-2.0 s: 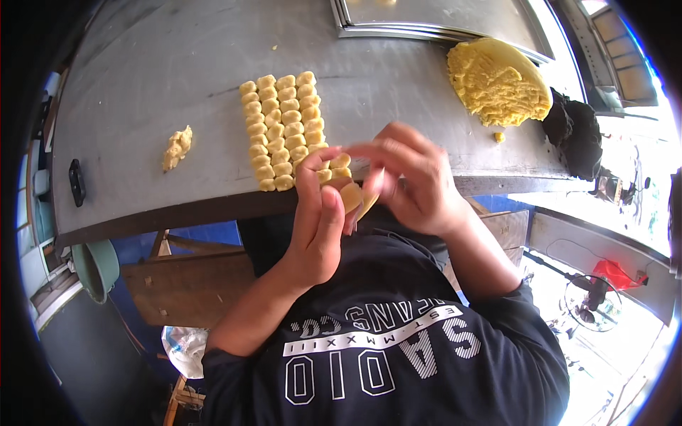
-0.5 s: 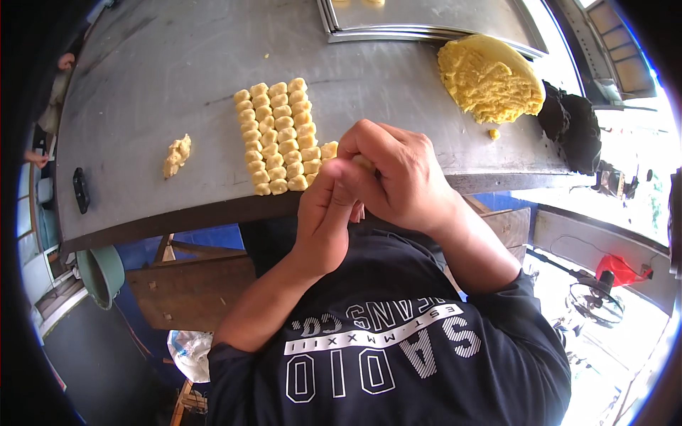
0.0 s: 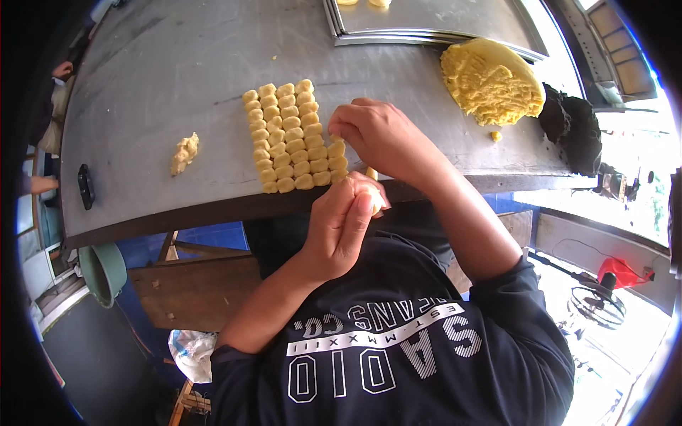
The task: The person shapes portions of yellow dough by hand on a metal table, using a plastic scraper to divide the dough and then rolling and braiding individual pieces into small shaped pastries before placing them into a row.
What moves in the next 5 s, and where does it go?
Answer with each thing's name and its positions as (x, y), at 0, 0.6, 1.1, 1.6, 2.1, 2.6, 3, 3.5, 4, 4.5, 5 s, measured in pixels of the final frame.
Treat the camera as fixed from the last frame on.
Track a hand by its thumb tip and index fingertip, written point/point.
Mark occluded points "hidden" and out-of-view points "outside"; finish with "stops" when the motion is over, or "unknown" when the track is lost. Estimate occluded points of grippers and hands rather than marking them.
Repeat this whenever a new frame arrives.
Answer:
hand-sized lump of yellow dough: (372, 192) (360, 200) (371, 179) (355, 177) (366, 173) (384, 173) (376, 171) (366, 167) (356, 164) stops
small yellow dough ball: hidden (368, 163) (337, 117) (332, 125) stops
small yellow dough ball: hidden hidden hidden hidden hidden hidden (378, 148) (335, 102) (326, 104) stops
small yellow dough ball: hidden hidden hidden hidden hidden hidden hidden hidden hidden (345, 78) (322, 94)
left hand: (371, 195)/(376, 204) (349, 165)/(370, 155) (366, 186)/(370, 204) (333, 157)/(348, 131) (361, 172)/(369, 191) (381, 180)/(389, 174) (354, 148)/(379, 146) (364, 173)/(373, 199) (327, 144)/(353, 124) (361, 159)/(368, 180) (340, 147)/(357, 132)
right hand: (332, 130)/(342, 125) (354, 184)/(366, 157) (326, 112)/(344, 104) (350, 165)/(345, 141) (326, 104)/(361, 113) (337, 111)/(330, 96) (345, 159)/(368, 140) (325, 97)/(337, 94) (357, 162)/(352, 137) (319, 81)/(352, 87) (338, 95)/(333, 74)

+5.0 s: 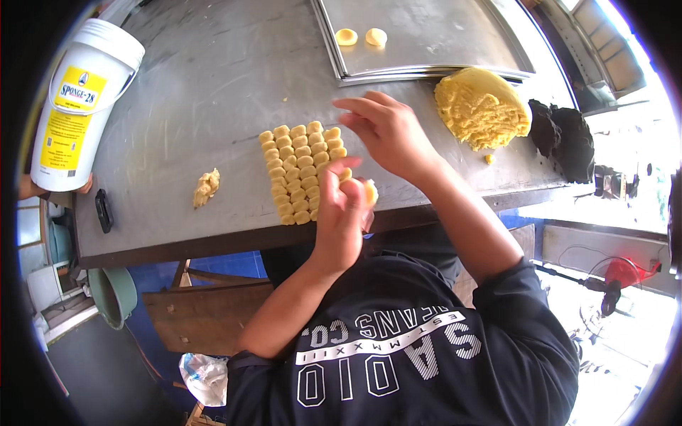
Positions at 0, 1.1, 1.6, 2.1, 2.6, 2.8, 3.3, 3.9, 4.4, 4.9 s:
hand-sized lump of yellow dough: (368, 194) hidden hidden (341, 237) (368, 224) hidden hidden hidden hidden (355, 234)
small yellow dough ball: hidden hidden (397, 217) (369, 203) stops
small yellow dough ball: hidden hidden hidden hidden hidden (386, 216) (369, 192) stops
small yellow dough ball: hidden hidden hidden hidden hidden hidden hidden hidden (384, 216) (362, 180)
left hand: (353, 183)/(367, 168) (388, 214)/(394, 227) (381, 218)/(393, 227) (334, 227)/(351, 240) (354, 212)/(363, 192) (375, 224)/(384, 234) (352, 233)/(359, 250) (362, 215)/(377, 206) (367, 219)/(379, 227) (358, 237)/(365, 234)
right hand: (348, 134)/(343, 114) (333, 121)/(331, 112) (368, 235)/(390, 211) (367, 203)/(377, 196) (369, 234)/(369, 216) (361, 233)/(383, 217) (363, 189)/(376, 184) (371, 231)/(370, 211) (355, 226)/(376, 211) (362, 177)/(369, 172)

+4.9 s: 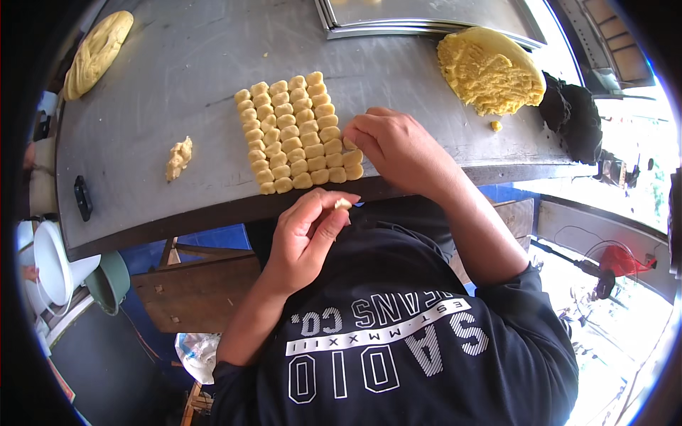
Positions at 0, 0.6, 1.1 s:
hand-sized lump of yellow dough: (342, 204) (316, 200) (287, 227)
left hand: (345, 209)/(353, 204) (306, 207)/(324, 194) (285, 232)/(289, 224)
right hand: (350, 139)/(358, 134) (331, 211)/(308, 192) (311, 188)/(295, 185)

